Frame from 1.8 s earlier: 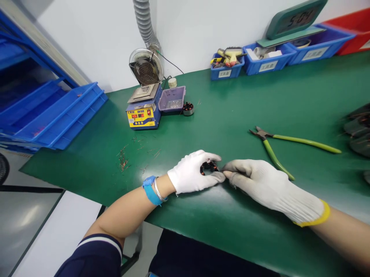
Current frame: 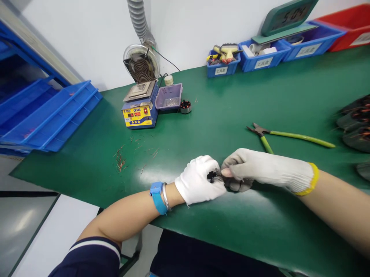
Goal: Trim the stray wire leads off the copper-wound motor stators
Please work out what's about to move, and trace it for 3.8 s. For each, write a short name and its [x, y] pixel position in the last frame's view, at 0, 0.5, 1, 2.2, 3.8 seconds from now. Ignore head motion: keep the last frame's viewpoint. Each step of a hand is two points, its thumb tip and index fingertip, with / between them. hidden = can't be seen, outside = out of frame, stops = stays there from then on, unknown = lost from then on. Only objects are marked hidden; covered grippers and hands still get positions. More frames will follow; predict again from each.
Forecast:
copper-wound motor stator: [213, 176] [215, 175] [213, 176] [225, 179] [195, 157]
green-handled wire cutters: [262, 132] [262, 132] [262, 132] [262, 132] [242, 134]
left hand: [218, 179]/[213, 177] [218, 179]/[215, 173] [216, 161]/[213, 151] [229, 207]/[215, 189] [199, 156]/[201, 157]
right hand: [214, 180]/[229, 183] [213, 186]/[229, 188] [222, 179]/[233, 185] unknown

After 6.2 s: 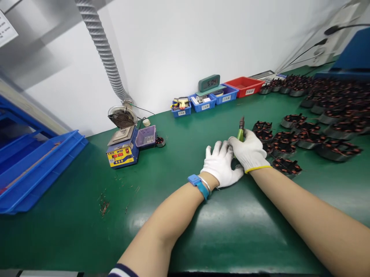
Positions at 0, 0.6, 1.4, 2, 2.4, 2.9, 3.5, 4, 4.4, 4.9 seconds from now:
copper-wound motor stator: [160, 142] [160, 142] [168, 149] [183, 195] [186, 191] [188, 192] [185, 190] [183, 193] [186, 194] [184, 197]
green-handled wire cutters: [241, 129] [238, 130] [221, 146] stops
left hand: [242, 166]/[233, 145] [180, 155]/[166, 146] [171, 154]/[169, 151] [188, 211]/[183, 172] [193, 197]/[184, 186] [196, 196]/[183, 186] [195, 196]/[186, 189] [193, 199]/[189, 186] [197, 204]/[184, 182] [192, 210]/[183, 188]
right hand: [231, 133]/[239, 131] [229, 141]/[238, 133] [215, 153]/[219, 144] [205, 213]/[200, 194] [191, 197]/[201, 200] [197, 206]/[206, 206] [195, 186]/[202, 192] [190, 175]/[194, 178] unknown

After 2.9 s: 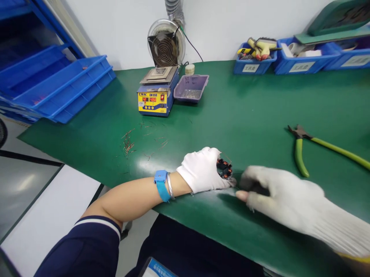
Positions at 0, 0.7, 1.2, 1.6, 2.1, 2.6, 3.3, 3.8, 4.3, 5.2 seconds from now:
copper-wound motor stator: [223, 168] [221, 165] [219, 168] [224, 170] [218, 172] [216, 171] [221, 175] [222, 179] [225, 179] [229, 177]
left hand: [233, 177]/[217, 159] [238, 178]/[222, 165] [232, 179]/[227, 163] [235, 186]/[223, 156] [223, 187]/[219, 162] [224, 188]/[219, 166] [232, 184]/[226, 173] [230, 181]/[227, 177] [227, 182]/[224, 177] [233, 163]/[226, 170]
right hand: [232, 187]/[241, 191] [235, 166]/[239, 175] [236, 153]/[235, 157] unknown

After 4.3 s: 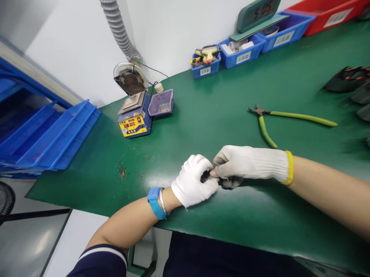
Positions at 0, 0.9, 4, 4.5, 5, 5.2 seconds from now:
copper-wound motor stator: [207, 175] [207, 174] [187, 154] [191, 154] stops
green-handled wire cutters: [262, 113] [262, 113] [230, 130] [210, 163] stops
left hand: [214, 178]/[210, 174] [204, 160]/[209, 167] [189, 152]/[191, 156] [191, 153]/[195, 154] stops
right hand: [205, 182]/[224, 179] [213, 174]/[226, 181] [231, 141]/[227, 125] [209, 173]/[202, 157] [203, 175]/[200, 155] [204, 175]/[201, 155]

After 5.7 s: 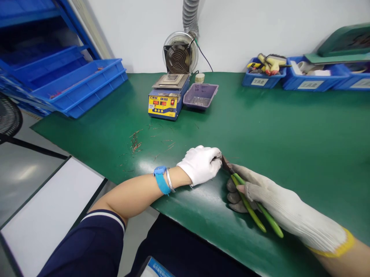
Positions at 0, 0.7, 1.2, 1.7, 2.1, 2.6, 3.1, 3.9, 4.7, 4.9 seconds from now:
copper-wound motor stator: [216, 158] [194, 151] [290, 149] [290, 149] [290, 149] hidden hidden hidden hidden hidden
green-handled wire cutters: [233, 174] [228, 191] [223, 191] [221, 186] [227, 175] [242, 183] stops
left hand: [217, 158]/[218, 160] [203, 162]/[191, 151] [262, 152]/[255, 137] [208, 149]/[191, 134] [213, 140]/[200, 124] [202, 137]/[190, 128] [207, 141]/[199, 133] [213, 158]/[211, 146] [205, 159]/[209, 147] [206, 158]/[210, 146]
right hand: [233, 183]/[222, 163] [240, 205]/[227, 187] [237, 207]/[223, 184] [232, 198]/[222, 184] [228, 193]/[227, 176] [326, 151]/[356, 143] [352, 184]/outside outside outside [363, 112]/outside

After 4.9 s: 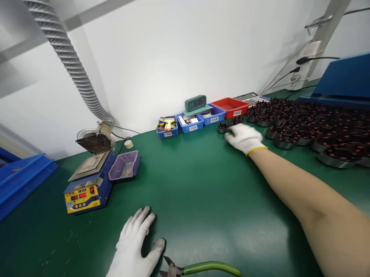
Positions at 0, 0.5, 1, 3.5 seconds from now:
left hand: [152, 235]/[153, 214] [149, 237]/[152, 214] [156, 234]/[156, 213] [155, 231]/[154, 207]
right hand: [222, 137]/[227, 132] [225, 132]/[230, 126] [231, 141]/[236, 135] unknown

